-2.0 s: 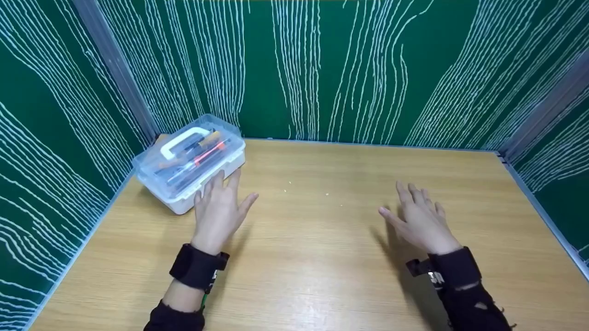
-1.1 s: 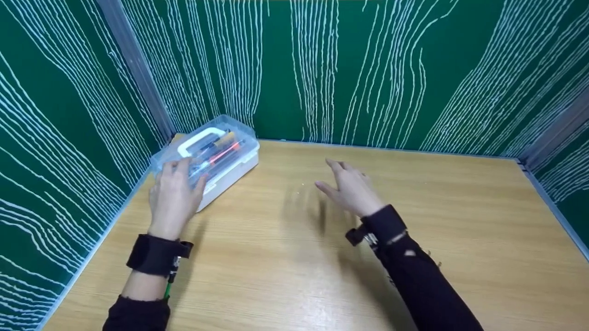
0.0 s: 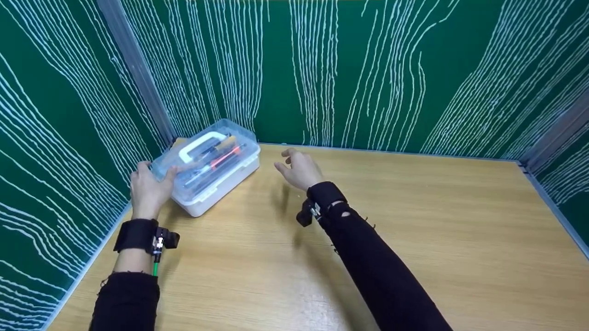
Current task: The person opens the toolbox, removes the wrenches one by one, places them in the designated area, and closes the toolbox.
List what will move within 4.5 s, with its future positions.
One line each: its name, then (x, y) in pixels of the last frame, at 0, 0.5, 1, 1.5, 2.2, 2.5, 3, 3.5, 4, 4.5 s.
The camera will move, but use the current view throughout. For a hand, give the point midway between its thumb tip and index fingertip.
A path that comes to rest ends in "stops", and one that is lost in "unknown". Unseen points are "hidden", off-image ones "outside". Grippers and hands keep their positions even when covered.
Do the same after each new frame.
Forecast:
white plastic toolbox with clear lid: (207, 166) (208, 166) (210, 168) (222, 176) (231, 179) (233, 179) (245, 182) (260, 185) (273, 189) (286, 193)
left hand: (172, 162) (174, 160) (176, 162) (190, 167) (198, 170) (199, 170) (209, 169) (222, 167) (238, 169) (253, 172)
right hand: (290, 157) (286, 156) (285, 155) (289, 147) (293, 153) (294, 155) (306, 162) (320, 175) (335, 188) (349, 205)

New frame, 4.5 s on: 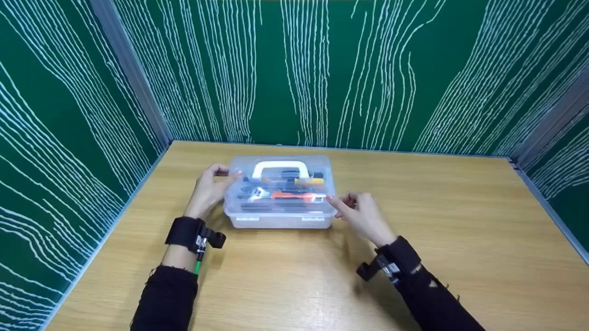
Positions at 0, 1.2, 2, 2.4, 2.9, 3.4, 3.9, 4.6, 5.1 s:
white plastic toolbox with clear lid: (281, 191) (299, 198) (301, 199) (303, 200) (316, 202) (328, 208) (337, 212) (339, 216) (339, 217)
left hand: (248, 171) (268, 168) (263, 188) (266, 185) (277, 177) (288, 174) (305, 175) (317, 180) (320, 178)
right hand: (343, 202) (371, 193) (361, 173) (365, 179) (378, 193) (388, 212) (391, 232) (385, 247) (385, 251)

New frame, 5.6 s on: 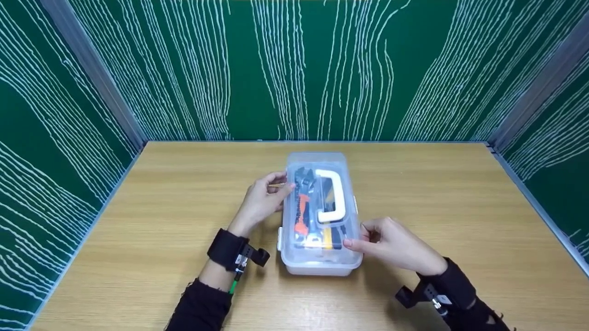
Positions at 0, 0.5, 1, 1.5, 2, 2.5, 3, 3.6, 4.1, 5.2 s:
left hand: (302, 177) (303, 178) (304, 177) (306, 179) (338, 209) (353, 235) (354, 237) (354, 236) (354, 236) (332, 210)
right hand: (367, 245) (369, 245) (371, 243) (376, 217) (364, 197) (363, 201) (363, 201) (366, 200) (366, 199) (377, 202)

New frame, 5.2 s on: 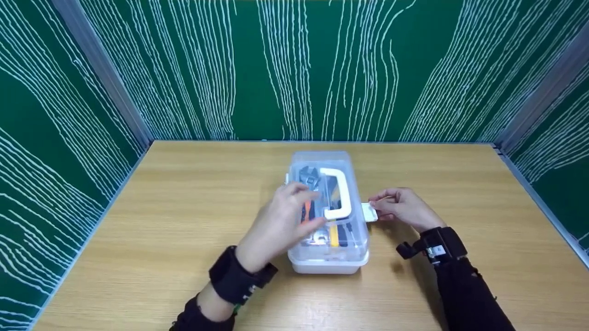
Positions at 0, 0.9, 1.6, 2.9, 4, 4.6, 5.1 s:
white plastic toolbox with clear lid: (327, 212) (326, 212) (327, 212) (341, 208) (341, 206) (340, 204) (338, 202)
left hand: (336, 208) (317, 201) (318, 200) (331, 199) (326, 197) (366, 219) (380, 230)
right hand: (382, 202) (376, 209) (375, 196) (386, 198) (383, 187) (381, 180) (379, 179)

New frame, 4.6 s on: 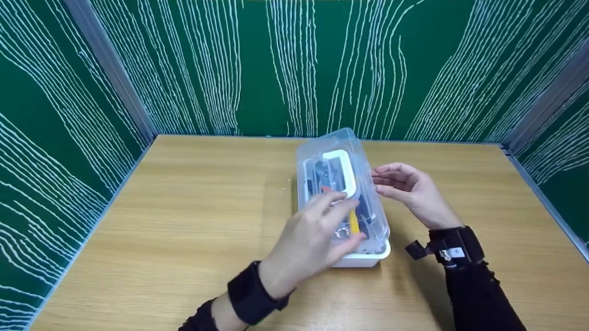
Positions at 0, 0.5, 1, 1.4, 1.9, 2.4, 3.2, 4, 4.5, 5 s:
left hand: (372, 217) (386, 228) (384, 224) (383, 226) (383, 228) (383, 227) (377, 225) (372, 223) (361, 220) (342, 217)

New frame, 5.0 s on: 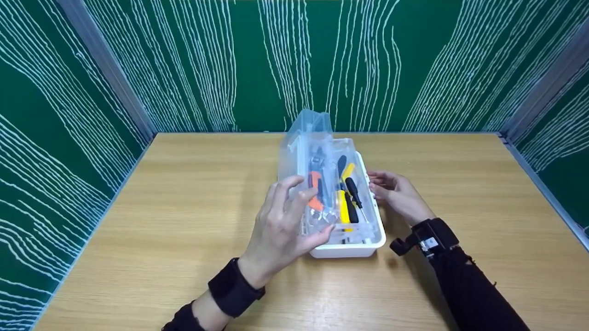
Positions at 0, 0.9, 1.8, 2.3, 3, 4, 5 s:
white plastic toolbox with clear lid: (330, 190) (323, 191) (317, 192) (311, 193) (308, 196) (306, 198) (316, 194)
left hand: (336, 207) (299, 207) (279, 205) (268, 206) (252, 221) (250, 231) (262, 228)

